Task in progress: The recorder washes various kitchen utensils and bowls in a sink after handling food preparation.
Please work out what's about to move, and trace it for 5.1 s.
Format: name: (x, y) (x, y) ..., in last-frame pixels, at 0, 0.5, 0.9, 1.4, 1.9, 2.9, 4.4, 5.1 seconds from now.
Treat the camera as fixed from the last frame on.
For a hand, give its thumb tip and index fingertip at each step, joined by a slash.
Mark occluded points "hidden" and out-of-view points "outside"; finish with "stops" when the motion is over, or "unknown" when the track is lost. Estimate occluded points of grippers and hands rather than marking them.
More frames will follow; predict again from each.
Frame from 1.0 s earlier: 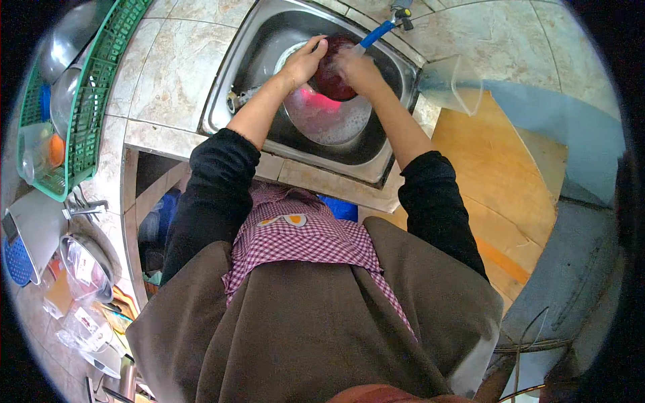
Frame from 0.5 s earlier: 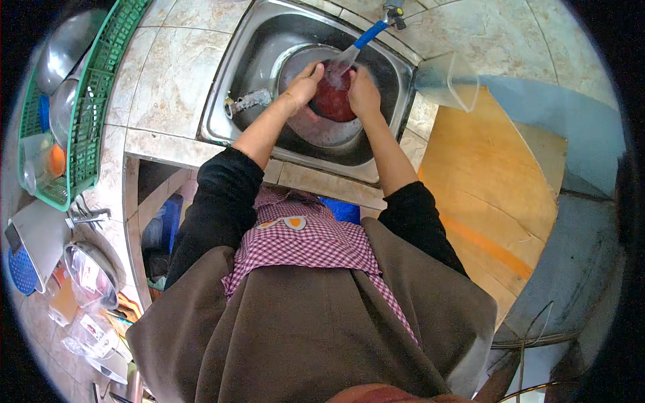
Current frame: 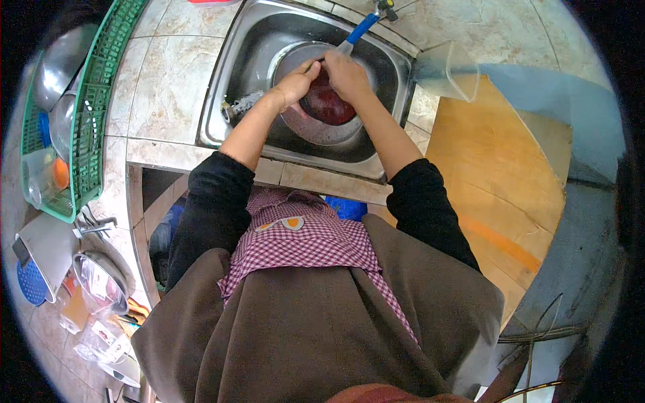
black bowl with red interior: (329, 96) (337, 83) (353, 82) (351, 79) (335, 85) (324, 59) (310, 69) (318, 78)
left hand: (321, 62)/(320, 61) (318, 55)/(323, 54) (330, 62)/(336, 35) (333, 74)/(330, 43) (317, 86)/(323, 63) (304, 47)/(294, 34) (302, 90)/(313, 50) (301, 94)/(316, 59)
right hand: (326, 66)/(325, 59) (361, 74)/(355, 74) (364, 102)/(377, 81) (360, 97)/(373, 74) (355, 71)/(358, 67) (334, 67)/(339, 58) (328, 47)/(327, 55) (337, 46)/(331, 59)

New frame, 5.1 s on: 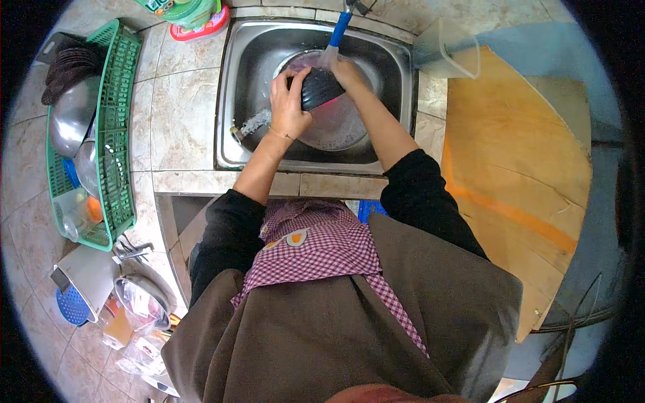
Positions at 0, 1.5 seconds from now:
left hand: (303, 105)/(308, 69) (302, 86)/(309, 57)
right hand: (331, 50)/(330, 63) (337, 73)/(335, 59)

